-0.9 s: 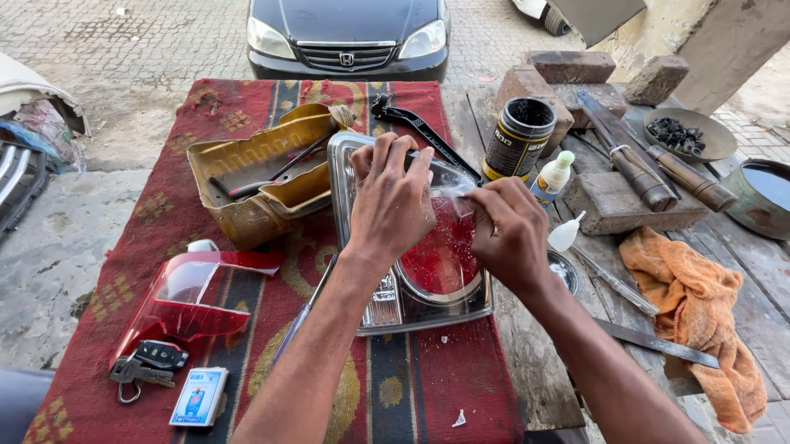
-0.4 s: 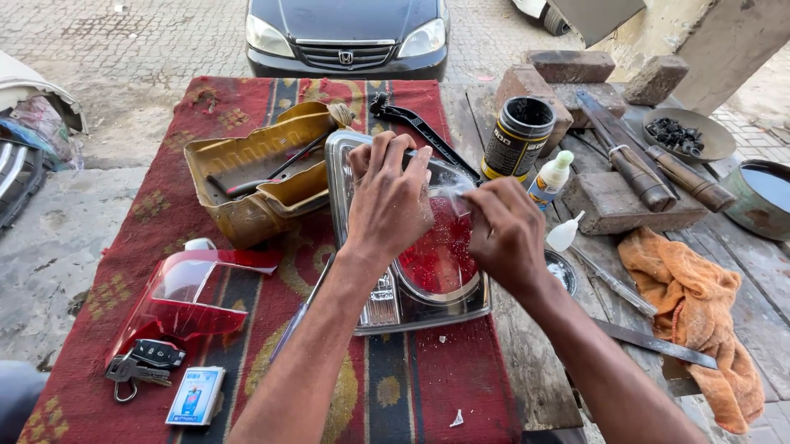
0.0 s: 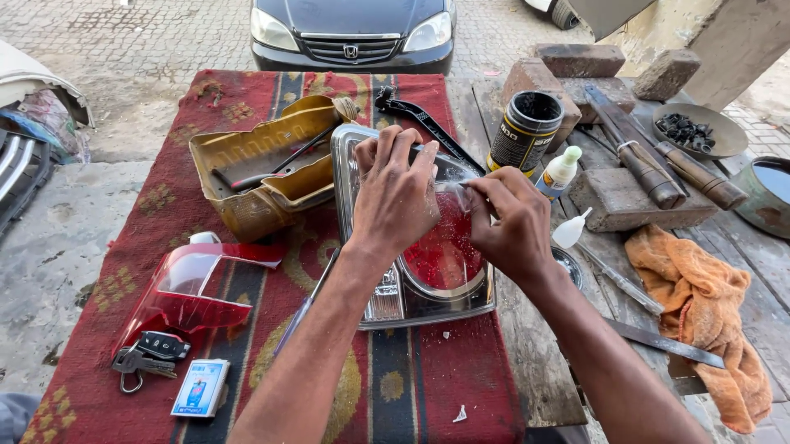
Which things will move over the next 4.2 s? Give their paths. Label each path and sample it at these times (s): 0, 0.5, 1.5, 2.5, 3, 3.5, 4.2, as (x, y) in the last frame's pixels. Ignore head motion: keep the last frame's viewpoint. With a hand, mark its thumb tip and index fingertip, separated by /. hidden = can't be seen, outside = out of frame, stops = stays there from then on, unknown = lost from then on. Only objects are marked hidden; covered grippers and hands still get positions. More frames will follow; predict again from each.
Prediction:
thin metal scraper blade: (457, 184) (457, 185) (459, 196) (456, 191) (507, 179) (496, 260) (509, 267)
left hand: (426, 169)/(433, 147) (429, 169)/(431, 148) (435, 176)/(447, 164) (435, 177)/(446, 162) stops
right hand: (470, 189)/(469, 187) (467, 198)/(464, 194) (474, 204)/(467, 206) (469, 190)/(463, 196) (513, 181)/(510, 180) (500, 224)/(496, 213) (400, 317)/(410, 224)

